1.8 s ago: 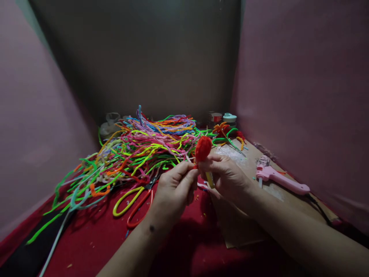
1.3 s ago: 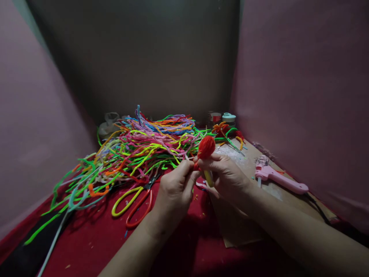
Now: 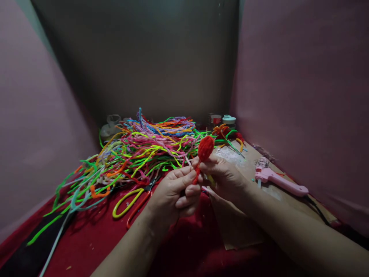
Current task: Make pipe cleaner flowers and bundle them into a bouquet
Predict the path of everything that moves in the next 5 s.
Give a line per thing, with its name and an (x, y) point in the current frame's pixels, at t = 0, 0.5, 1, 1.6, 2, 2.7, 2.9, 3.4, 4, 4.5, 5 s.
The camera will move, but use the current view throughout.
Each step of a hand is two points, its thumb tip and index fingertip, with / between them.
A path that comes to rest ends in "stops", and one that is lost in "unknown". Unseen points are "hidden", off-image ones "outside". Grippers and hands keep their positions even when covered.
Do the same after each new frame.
red pipe cleaner flower: (205, 150) (205, 151) (191, 142) (197, 147) (199, 145) (202, 147) (203, 146) (203, 146) (198, 144) (200, 143) (197, 144)
small yellow thread spool: (211, 180) (209, 178) (202, 168) (202, 173) (205, 175) (205, 174) (205, 174) (204, 173) (204, 173) (204, 172) (206, 176)
left hand: (197, 170)/(200, 178) (200, 175)/(199, 174) (188, 162)/(185, 173) (189, 167)/(193, 173) (193, 167)/(195, 175) (194, 166)/(191, 179) (195, 166)/(190, 180) (197, 170)/(198, 178) (191, 164)/(190, 175) (194, 169)/(194, 176) (192, 165)/(190, 175)
right hand: (198, 167)/(196, 164) (195, 165)/(195, 159) (186, 157)/(187, 157) (190, 164)/(188, 155) (195, 164)/(190, 162) (193, 164)/(190, 159) (194, 165)/(190, 158) (192, 161)/(194, 161) (191, 164)/(190, 164) (192, 162)/(193, 161) (191, 167)/(192, 163)

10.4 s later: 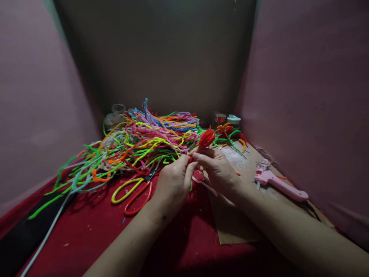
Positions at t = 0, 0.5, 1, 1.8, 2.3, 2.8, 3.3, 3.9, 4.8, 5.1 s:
left hand: (195, 164)/(195, 170) (195, 158)/(193, 169) (195, 161)/(194, 170) (196, 158)/(191, 171) (196, 160)/(198, 171) (190, 163)/(196, 163) (195, 159)/(193, 170) (196, 162)/(199, 164) stops

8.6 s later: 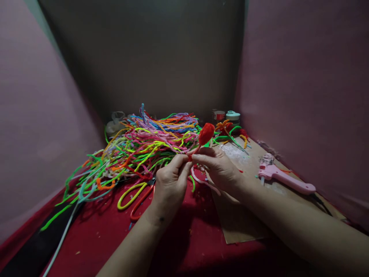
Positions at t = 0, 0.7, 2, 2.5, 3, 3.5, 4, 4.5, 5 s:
left hand: (193, 164)/(195, 162) (191, 162)/(194, 168) (195, 160)/(199, 160) (190, 164)/(195, 161) (191, 163)/(194, 162) (193, 161)/(193, 165) (190, 163)/(194, 167) (191, 161)/(189, 168) (196, 165)/(197, 165)

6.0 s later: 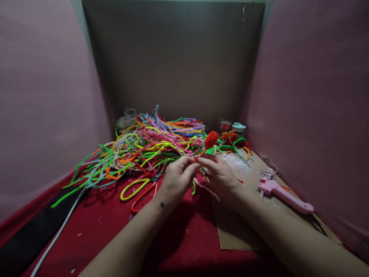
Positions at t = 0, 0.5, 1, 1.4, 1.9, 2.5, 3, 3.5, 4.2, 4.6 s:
red pipe cleaner flower: (211, 141) (212, 140) (213, 137) (213, 137) (217, 139) (215, 136) (214, 136) (218, 138) (215, 133) (212, 132)

